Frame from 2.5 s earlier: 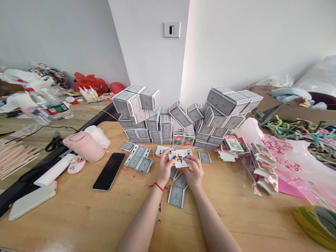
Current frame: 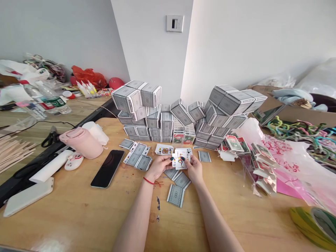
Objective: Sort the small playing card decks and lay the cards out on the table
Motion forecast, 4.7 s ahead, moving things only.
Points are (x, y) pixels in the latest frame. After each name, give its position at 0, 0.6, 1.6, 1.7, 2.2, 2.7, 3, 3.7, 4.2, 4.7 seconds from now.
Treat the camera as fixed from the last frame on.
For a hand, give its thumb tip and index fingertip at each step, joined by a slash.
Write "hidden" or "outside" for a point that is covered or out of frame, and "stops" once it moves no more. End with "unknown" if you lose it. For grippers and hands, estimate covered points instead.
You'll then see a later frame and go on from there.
left hand: (173, 160)/(176, 157) (174, 160)/(176, 156) (178, 159)/(178, 157) (177, 159)/(178, 157) (175, 159)/(176, 162) (174, 156)/(175, 165) (172, 155)/(173, 162) (177, 160)/(176, 157) (177, 159)/(175, 150) (178, 160)/(176, 151)
right hand: (184, 159)/(184, 157) (185, 159)/(184, 157) (184, 160)/(184, 159) (183, 161)/(185, 161) (183, 161)/(188, 164) (181, 160)/(185, 164) (182, 160)/(179, 157) (185, 159)/(184, 156) (186, 158)/(186, 156) (187, 157)/(187, 157)

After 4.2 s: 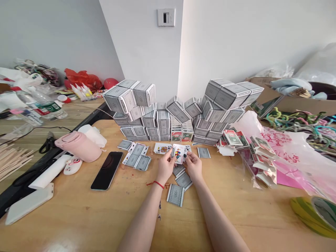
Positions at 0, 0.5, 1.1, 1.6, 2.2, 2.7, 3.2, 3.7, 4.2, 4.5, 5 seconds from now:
joker playing card: (178, 154) (181, 155) (180, 156) (179, 156) (182, 161) (178, 155) (177, 154) (176, 157) (171, 156) (169, 156) (174, 157)
left hand: (176, 157)/(174, 149) (177, 159)/(175, 149) (176, 156)/(176, 151) (174, 158)/(175, 159) (180, 163)/(180, 166) (173, 159)/(174, 160) (173, 156)/(173, 158) (173, 157)/(173, 159) (180, 158)/(179, 155) (176, 157)/(176, 156) (170, 153)/(173, 153)
right hand: (185, 155)/(185, 154) (186, 155)/(186, 154) (186, 155)/(186, 156) (185, 156)/(183, 154) (188, 158)/(187, 157) (184, 158)/(181, 157) (186, 155)/(182, 157) (182, 158)/(182, 159) (178, 161)/(180, 164) (175, 162)/(177, 165) (180, 158)/(180, 160)

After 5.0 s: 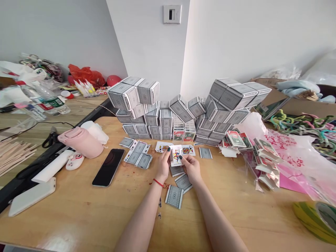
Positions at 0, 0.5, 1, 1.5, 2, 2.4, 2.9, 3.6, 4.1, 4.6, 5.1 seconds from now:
joker playing card: (176, 156) (178, 157) (178, 160) (178, 162) (176, 163) (175, 164) (171, 160) (174, 159) (174, 158) (177, 153) (176, 154)
left hand: (172, 152)/(175, 152) (174, 155)/(174, 152) (174, 155)/(175, 153) (174, 156)/(174, 154) (169, 158)/(173, 160) (170, 157)/(173, 160) (165, 151)/(168, 150) (177, 157)/(175, 156) (178, 158)/(177, 157) (179, 156)/(177, 150) (175, 154)/(175, 154)
right hand: (181, 158)/(181, 160) (184, 157)/(184, 153) (183, 156)/(184, 155) (183, 157)/(182, 153) (183, 158)/(183, 157) (181, 158)/(181, 159) (178, 160)/(179, 162) (179, 161)/(177, 164) (177, 161)/(177, 167) (182, 156)/(181, 161) (181, 157)/(180, 163)

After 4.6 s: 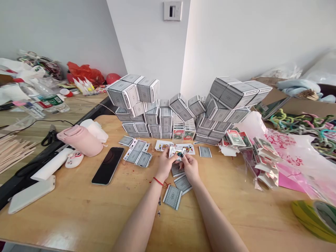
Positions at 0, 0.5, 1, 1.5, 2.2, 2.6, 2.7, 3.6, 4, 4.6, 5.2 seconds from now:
joker playing card: (176, 152) (176, 152) (179, 158) (178, 157) (178, 159) (177, 160) (177, 159) (178, 164) (177, 161) (176, 157) (176, 157)
left hand: (178, 155)/(176, 148) (175, 152)/(175, 153) (179, 155)/(178, 157) (174, 153)/(175, 153) (174, 155)/(176, 153) (172, 155)/(174, 153) (171, 155)/(174, 154) (176, 156)/(176, 160) (175, 153)/(176, 153) (177, 154)/(177, 157) (176, 153)/(177, 157)
right hand: (182, 155)/(181, 160) (180, 155)/(180, 161) (183, 154)/(182, 155) (181, 155)/(182, 155) (181, 157)/(181, 157) (181, 156)/(180, 156) (181, 157)/(179, 156) (179, 159)/(179, 160) (180, 157)/(181, 159) (179, 159)/(177, 160) (177, 160)/(175, 162)

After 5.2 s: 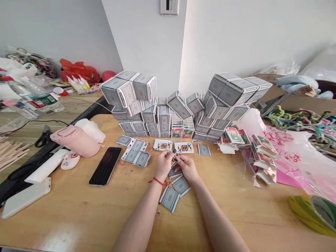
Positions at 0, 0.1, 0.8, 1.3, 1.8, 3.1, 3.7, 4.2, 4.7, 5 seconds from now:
left hand: (175, 153)/(175, 157) (175, 153)/(175, 157) (175, 152)/(177, 148) (172, 152)/(172, 145) (168, 151)/(171, 146) (168, 152)/(170, 147) (175, 155)/(175, 151) (179, 164)/(178, 165) (174, 164)/(173, 166) (175, 165)/(174, 167)
right hand: (176, 159)/(174, 161) (175, 159)/(173, 161) (183, 152)/(183, 152) (179, 155)/(178, 152) (178, 157)/(179, 155) (181, 155)/(176, 153) (184, 152)/(181, 151) unknown

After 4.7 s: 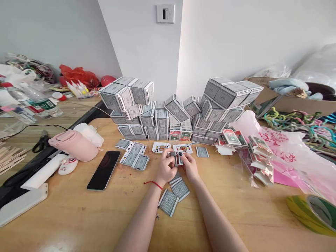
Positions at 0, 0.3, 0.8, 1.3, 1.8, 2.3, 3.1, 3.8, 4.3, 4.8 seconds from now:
left hand: (173, 167)/(172, 169) (174, 167)/(173, 169) (173, 166)/(172, 169) (172, 166)/(172, 169) (172, 167)/(172, 169) (178, 168)/(176, 170) (174, 157)/(175, 157) (180, 162)/(177, 149) (182, 165)/(181, 149) (180, 164)/(180, 151)
right hand: (182, 155)/(181, 159) (179, 156)/(181, 161) (178, 158)/(183, 162) (177, 157)/(181, 162) (178, 158)/(178, 152) (179, 156)/(181, 152) (177, 160)/(181, 151) (183, 155)/(183, 149) stops

